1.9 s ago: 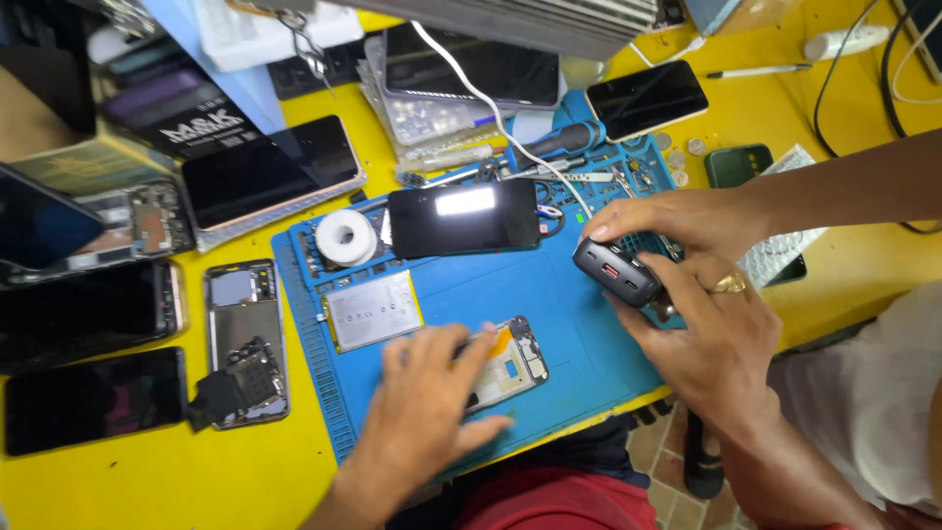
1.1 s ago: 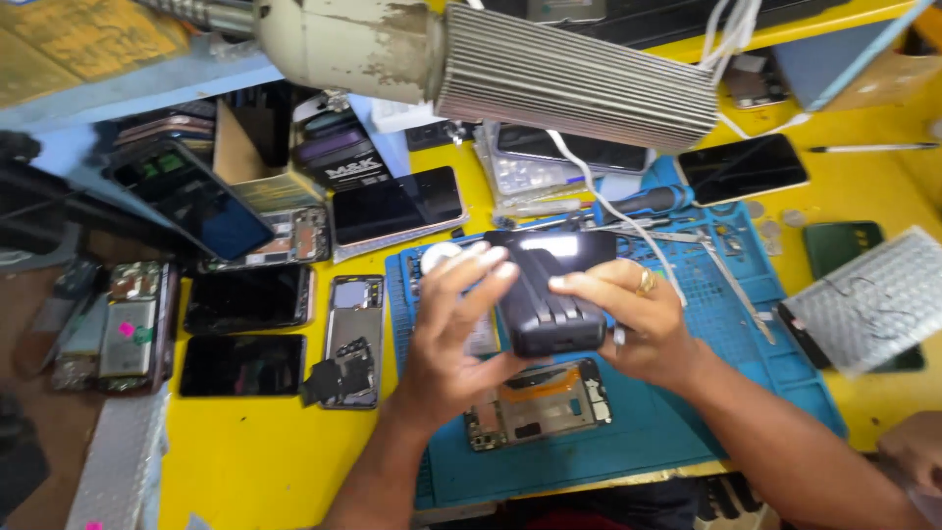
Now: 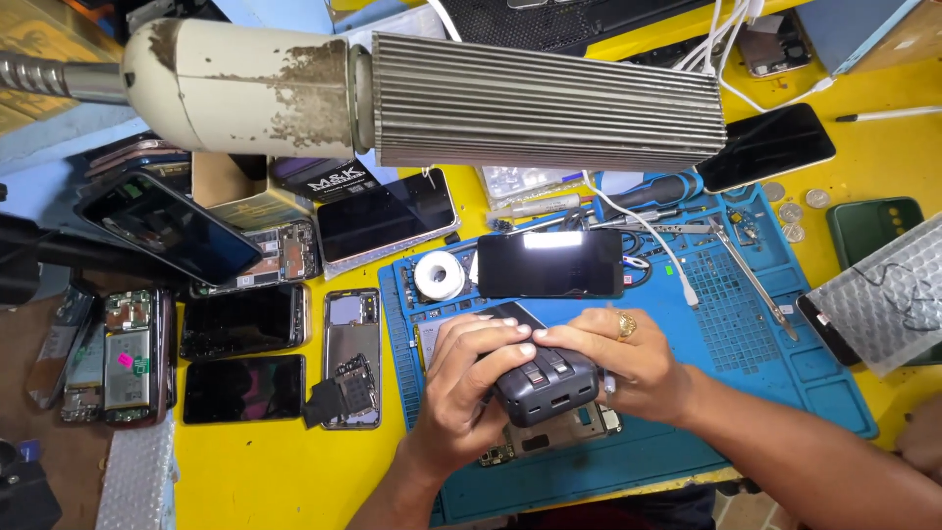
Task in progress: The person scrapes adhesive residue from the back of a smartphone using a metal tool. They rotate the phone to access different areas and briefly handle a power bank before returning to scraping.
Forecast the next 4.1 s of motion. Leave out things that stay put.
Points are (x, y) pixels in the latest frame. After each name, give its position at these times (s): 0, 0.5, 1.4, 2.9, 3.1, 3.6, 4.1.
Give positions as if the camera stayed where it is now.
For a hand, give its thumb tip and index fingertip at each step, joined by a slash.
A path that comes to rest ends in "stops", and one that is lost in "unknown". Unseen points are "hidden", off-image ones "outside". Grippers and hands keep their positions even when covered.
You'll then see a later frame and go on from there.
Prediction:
black power bank: (536, 370) (535, 373) (540, 373) (559, 334) (609, 344) hidden hidden
silver metal craft knife: hidden hidden hidden hidden hidden (627, 249) (617, 301)
left hand: (512, 377)/(528, 351) (509, 384)/(533, 366) (511, 387)/(532, 365) (539, 322)/(555, 308) (593, 334)/(603, 315) (777, 452)/(763, 357) unknown
right hand: (559, 374)/(544, 334) (562, 372)/(550, 341) (569, 368)/(550, 340) (601, 322)/(569, 226) (604, 325)/(562, 250) (590, 257)/(590, 246) (602, 278)/(571, 247)

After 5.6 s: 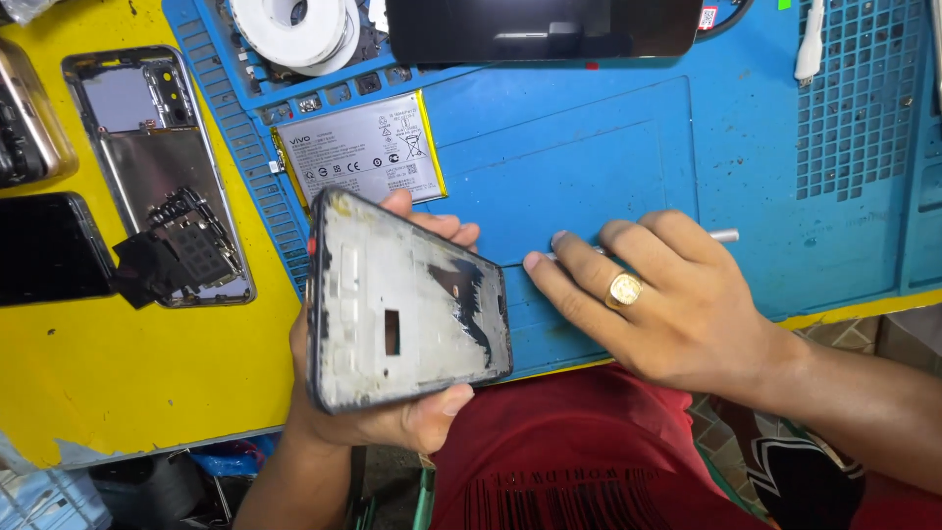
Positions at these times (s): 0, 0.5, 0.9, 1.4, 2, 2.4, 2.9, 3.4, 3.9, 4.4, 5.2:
smartphone frame with adhesive residue: (409, 302) (404, 219) (407, 217) (435, 365) (409, 322) (374, 293) (388, 297) (355, 288) (452, 370) (446, 368) (452, 360)
silver metal craft knife: (626, 247) (622, 239) (621, 245) (620, 262) (620, 239) (640, 198) (640, 198) (640, 198) (631, 215) (627, 272) (628, 268)
left hand: (462, 399)/(396, 205) (451, 304)/(392, 143) (454, 310)/(392, 144) (499, 430)/(427, 246) (465, 397)/(406, 215) (364, 387)/(376, 202) (345, 399)/(397, 212) (218, 398)/(358, 194) (528, 477)/(398, 313) (523, 373)/(414, 278) (531, 360)/(428, 269)
right hand: (570, 274)/(537, 256) (568, 270)/(532, 250) (569, 269)/(533, 250) (571, 279)/(538, 266) (568, 262)/(544, 242) (548, 353)/(558, 283) (564, 316)/(574, 311) (683, 516)/(738, 495) (621, 252)/(601, 229) (578, 293)/(543, 277) (565, 290)/(538, 270)

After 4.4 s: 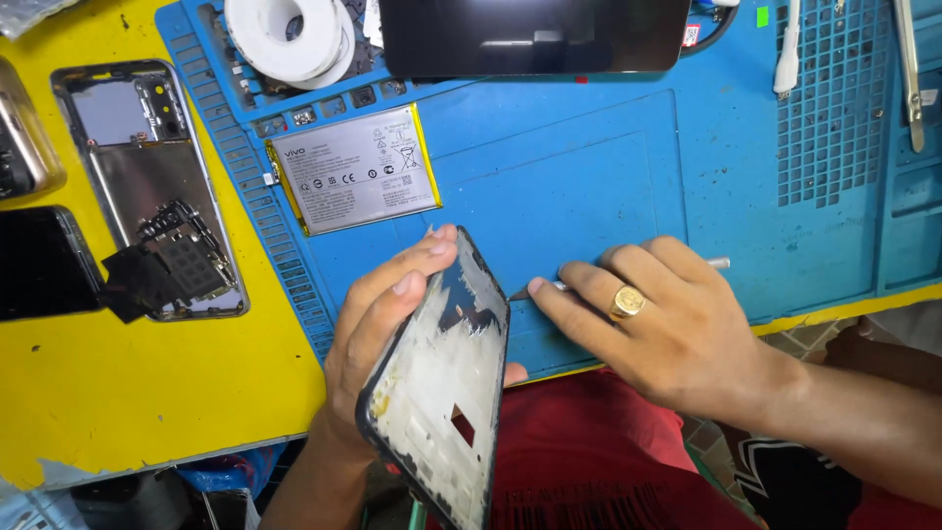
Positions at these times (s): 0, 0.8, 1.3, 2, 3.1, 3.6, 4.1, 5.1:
smartphone frame with adhesive residue: (446, 377) (454, 368) (459, 369) (459, 372) (458, 377) (461, 376) (464, 379) (505, 392)
silver metal craft knife: (621, 280) (623, 276) (617, 268) (620, 270) (616, 278) (616, 280) (620, 287) (626, 301)
left hand: (522, 381)/(417, 290) (531, 368)/(431, 282) (534, 364)/(438, 276) (534, 367)/(439, 278) (530, 370)/(442, 288) (528, 369)/(445, 287) (531, 372)/(447, 297) (531, 398)/(502, 398)
right hand: (574, 301)/(540, 286) (561, 299)/(535, 280) (559, 299)/(533, 271) (541, 294)/(536, 277) (540, 300)/(540, 278) (541, 301)/(542, 286) (556, 312)/(543, 286) (570, 329)/(548, 302)

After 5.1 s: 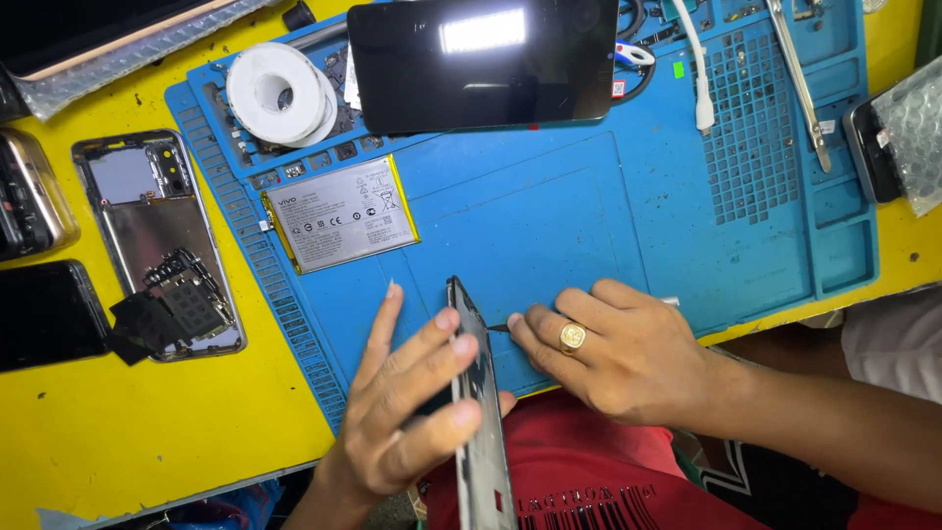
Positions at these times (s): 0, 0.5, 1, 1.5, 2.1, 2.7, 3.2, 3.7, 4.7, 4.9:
smartphone frame with adhesive residue: (480, 405) (489, 432) (499, 435) (498, 435) (519, 400) stops
silver metal craft knife: (583, 315) (589, 326) (596, 361) (583, 324) (602, 309) (619, 339) (618, 336) (595, 303) (584, 284) (579, 267)
left hand: (508, 411)/(473, 407) (519, 417)/(502, 480) (523, 412)/(516, 486) (527, 403)/(516, 483) (568, 511)/(540, 438) (571, 508)/(520, 431) stops
right hand: (535, 343)/(516, 320) (538, 349)/(522, 327) (540, 380)/(526, 355) (523, 352)/(517, 325) (535, 338)/(530, 317) (573, 367)/(552, 350) (568, 364)/(548, 344) (548, 341)/(525, 313) (526, 309)/(509, 288) (529, 300)/(501, 277)

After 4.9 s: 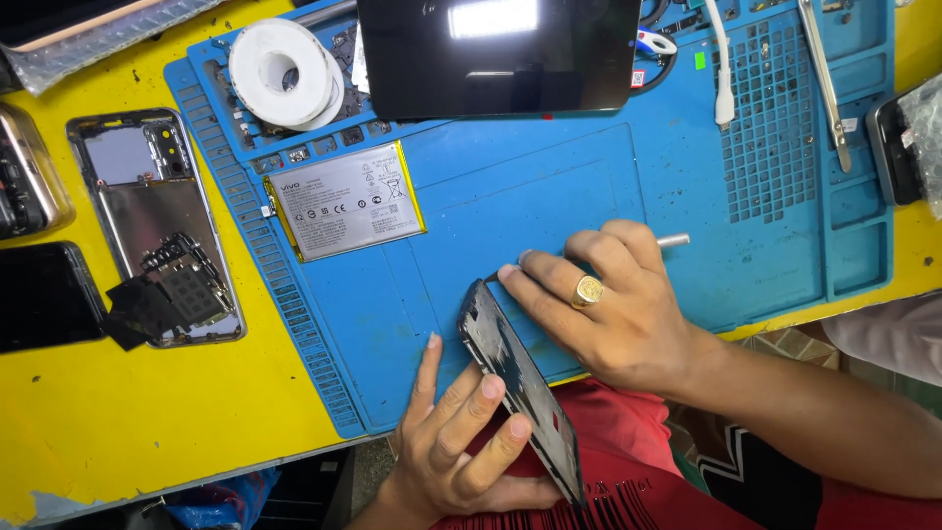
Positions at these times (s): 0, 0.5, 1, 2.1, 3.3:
smartphone frame with adhesive residue: (523, 395) (500, 359) stops
silver metal craft knife: (586, 261) (633, 345) (647, 368) (621, 327) (604, 290)
left hand: (566, 500)/(522, 427) (558, 475)/(503, 393) stops
right hand: (534, 293)/(505, 268) (568, 367)/(566, 350) (591, 394)/(576, 373) (564, 360)/(554, 339) (532, 314)/(527, 299)

